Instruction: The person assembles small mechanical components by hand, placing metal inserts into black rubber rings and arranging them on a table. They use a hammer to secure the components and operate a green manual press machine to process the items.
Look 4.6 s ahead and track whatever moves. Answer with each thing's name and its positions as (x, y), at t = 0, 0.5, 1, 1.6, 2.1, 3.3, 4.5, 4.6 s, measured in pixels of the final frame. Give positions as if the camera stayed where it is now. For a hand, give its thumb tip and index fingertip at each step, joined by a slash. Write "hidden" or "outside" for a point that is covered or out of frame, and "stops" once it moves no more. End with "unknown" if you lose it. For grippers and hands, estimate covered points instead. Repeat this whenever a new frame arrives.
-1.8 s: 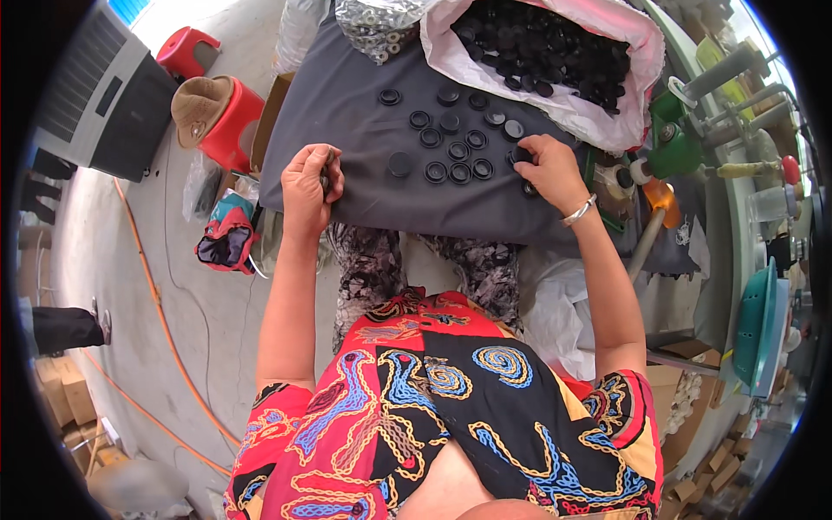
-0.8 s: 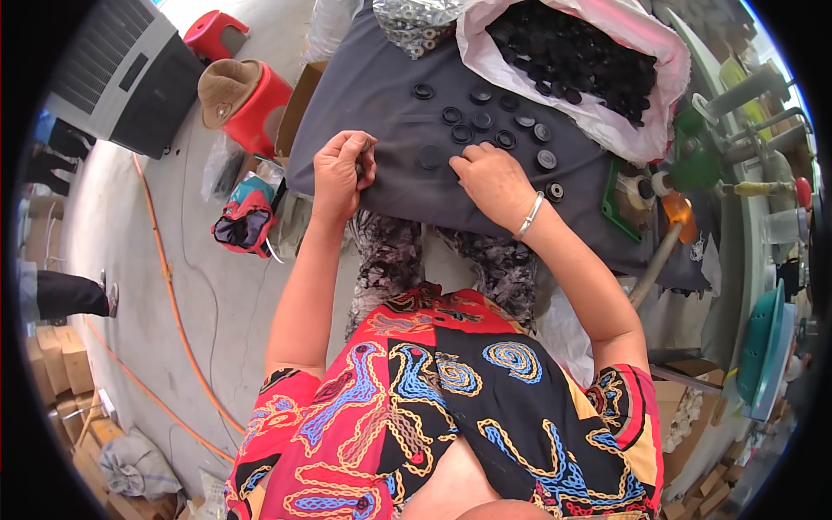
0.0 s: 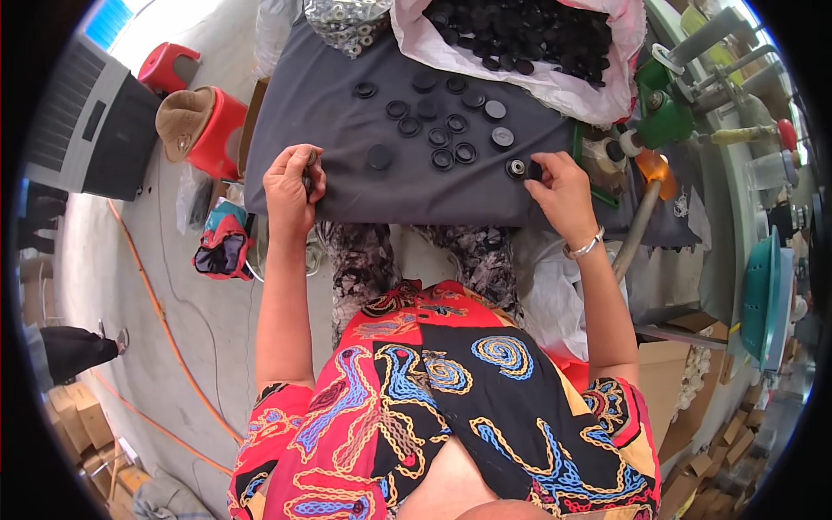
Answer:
handful of metal inserts: (308, 178) (309, 176) (313, 174) (337, 2) hidden hidden hidden hidden
black round cap: (378, 157) (378, 157) (378, 157) (378, 157) (378, 157) hidden (415, 191) (422, 191)
left hand: (303, 147)/(317, 152) (305, 148)/(319, 153) (309, 146)/(321, 148) outside outside (394, 166)/(394, 140) (414, 198)/(403, 167) (419, 202)/(410, 170)
right hand: (531, 187)/(534, 163) (518, 177)/(528, 166) (519, 175)/(534, 164) (532, 227)/(535, 217) (568, 274)/(570, 268) (624, 216)/(641, 202) (680, 194)/(688, 183) (676, 196)/(686, 186)

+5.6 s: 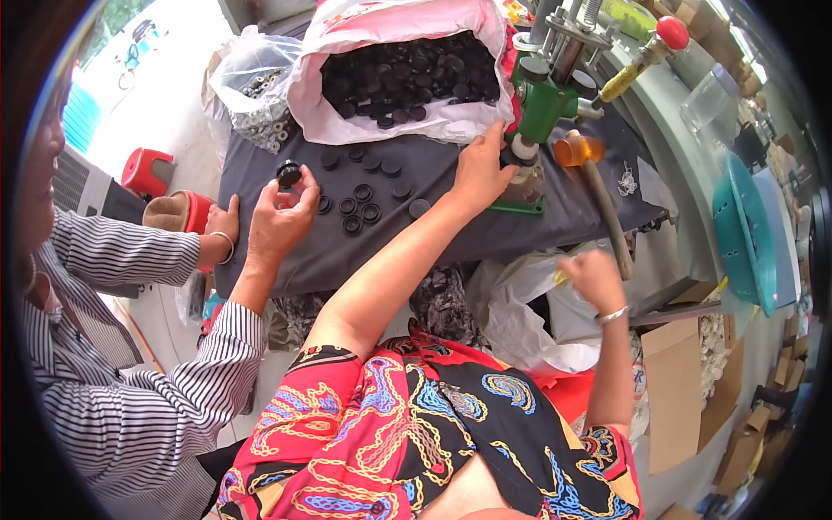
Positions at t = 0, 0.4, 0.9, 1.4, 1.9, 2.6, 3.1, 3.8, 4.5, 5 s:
press lever with red knob: (630, 69) (630, 69) (630, 69) (630, 69) (630, 69) (630, 69) (630, 69) (630, 69) (630, 69) (650, 120)
white plastic collection bag: (539, 312) (551, 308) (562, 313) (538, 303) hidden hidden (528, 308) stops
left hand: (515, 170)/(501, 120) (521, 171)/(505, 123) (507, 300)/(508, 278) (478, 284)/(494, 265) (419, 266)/(426, 245) (449, 274)/(461, 254) (455, 270)/(469, 257) (506, 256)/(504, 252) (525, 183)/(502, 130) (531, 180)/(508, 131)
right hand: (562, 261)/(580, 275) (516, 298)/(538, 287) (482, 304)/(483, 290) (563, 249)/(559, 253) (383, 253)/(390, 231) (416, 263)/(422, 243) (581, 288)/(585, 291) (587, 283)/(592, 275) (730, 79)/(714, 64) (704, 90)/(680, 87)

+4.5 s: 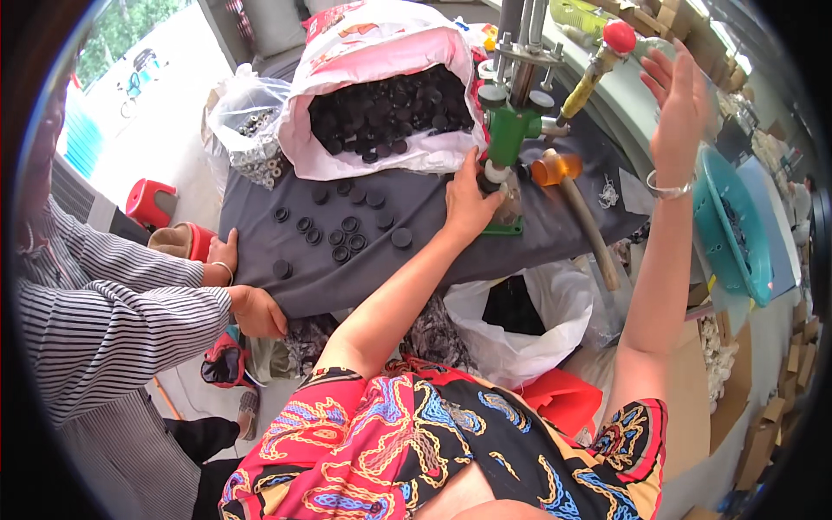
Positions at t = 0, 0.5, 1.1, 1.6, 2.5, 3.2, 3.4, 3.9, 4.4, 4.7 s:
press lever with red knob: (588, 79) (597, 114) (586, 197) (588, 128) (589, 123) (586, 170) (599, 144) (592, 104) (603, 110) (583, 102)
black round cap: (402, 238) (402, 238) (402, 237) (402, 237) (484, 182) hidden hidden hidden hidden hidden
black round cap: (282, 269) (282, 269) (282, 269) (282, 269) (282, 269) (282, 269) (283, 268) (286, 264) (299, 261) (315, 241)
left hand: (498, 196)/(471, 148) (503, 193)/(477, 148) (443, 235)/(444, 208) (408, 248)/(409, 226) (494, 192)/(477, 149) (385, 228)/(384, 210) (301, 251)/(293, 234) (294, 269)/(285, 250) (306, 265)/(297, 251) (326, 246)/(311, 225)
right hand: (681, 56)/(666, 46) (649, 72)/(624, 75) (594, 234)/(595, 200) (634, 115)/(624, 108) (638, 92)/(614, 74) (619, 212)/(610, 178) (651, 151)/(640, 115) (631, 43)/(611, 24) (643, 48)/(622, 30) (624, 40)/(601, 18)

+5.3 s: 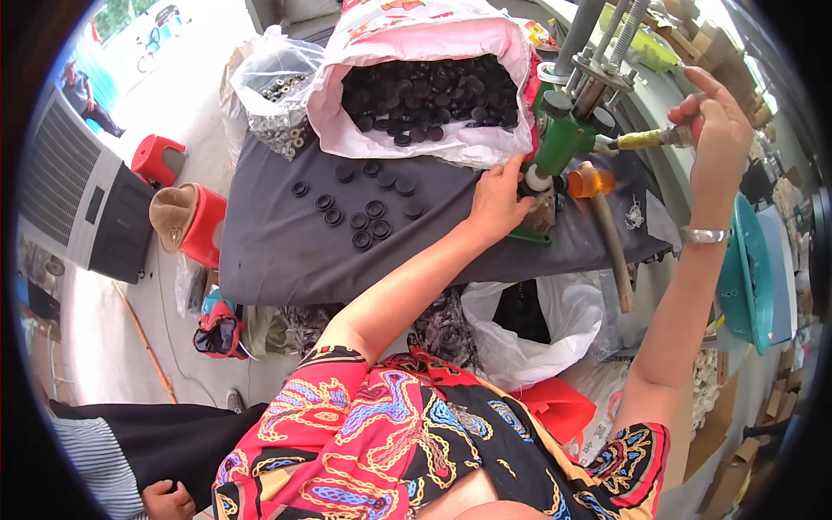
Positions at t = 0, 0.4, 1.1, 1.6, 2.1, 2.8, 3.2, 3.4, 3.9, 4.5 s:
press lever with red knob: (647, 138) (642, 172) (645, 160) hidden hidden (646, 123) (647, 134) (633, 172) (625, 176) (647, 128)
black round cap: (345, 172) (345, 172) (345, 172) hidden hidden (520, 187) (524, 183) (519, 187) hidden hidden
left hand: (530, 201)/(521, 155) (531, 201)/(520, 152) (312, 194)/(312, 180) (369, 175)/(367, 167) (367, 167)/(367, 156) (520, 197)/(513, 155) (531, 196)/(516, 145) (525, 201)/(512, 152) (399, 207)/(407, 189) (477, 202)/(476, 160)
right hand: (704, 101)/(686, 69) (700, 189)/(687, 149) (710, 160)/(695, 122) unknown

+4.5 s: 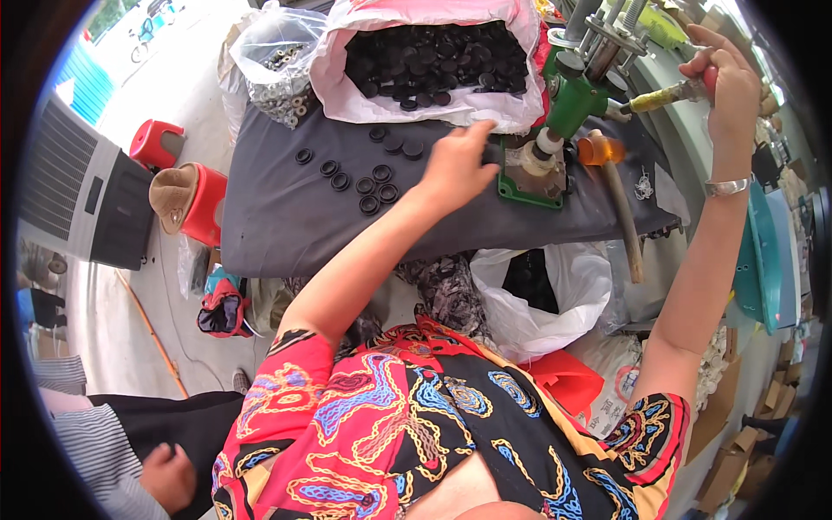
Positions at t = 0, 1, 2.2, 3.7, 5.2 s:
press lever with red knob: (660, 96) (629, 170) (668, 111) (652, 125) (619, 166)
black round cap: (412, 148) (412, 148) (541, 149) hidden hidden
black round cap: (393, 143) (393, 143) (393, 143) hidden (520, 166)
left hand: (489, 167)/(488, 124) (516, 164)/(517, 123) (537, 162)/(532, 107) (414, 154)/(411, 154) (520, 185)/(521, 134)
right hand: (713, 53)/(692, 47) (647, 235)/(639, 204) (720, 89)/(697, 54) (714, 124)/(699, 97) (634, 230)/(623, 213)

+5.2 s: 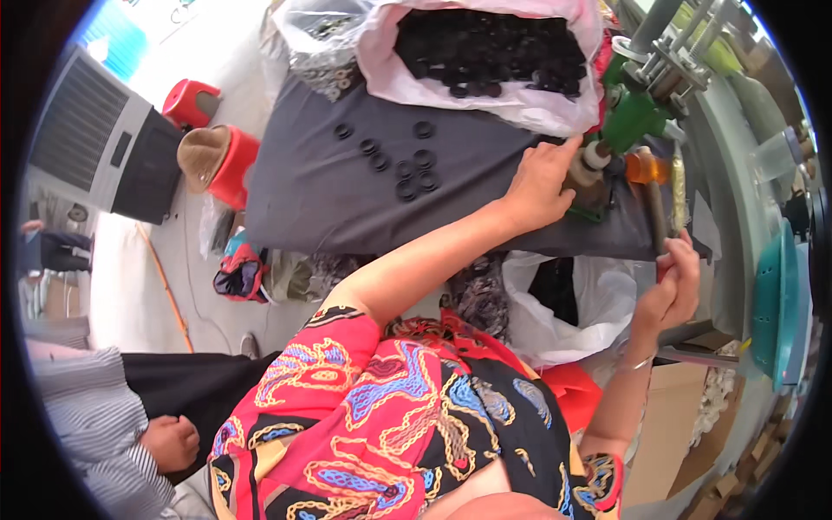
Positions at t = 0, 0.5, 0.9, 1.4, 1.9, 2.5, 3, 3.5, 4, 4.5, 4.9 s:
press lever with red knob: (679, 195) (719, 151) (725, 119) (742, 129) stops
bunch of black rubber rings: (406, 169) (406, 169) (406, 169) (406, 169) (426, 178) (421, 158) (428, 182) hidden hidden hidden (426, 174)
left hand: (567, 191)/(576, 139) (385, 130)/(362, 103) (414, 150)/(397, 119) (405, 154)/(393, 141) (390, 147)/(382, 139) (429, 176)/(416, 165) (426, 156)/(421, 149) (426, 147)/(420, 134) (454, 170)/(450, 157) (433, 190)/(428, 180) (432, 170)/(424, 150)
right hand: (676, 260)/(669, 241) (783, 145)/(774, 122) unknown

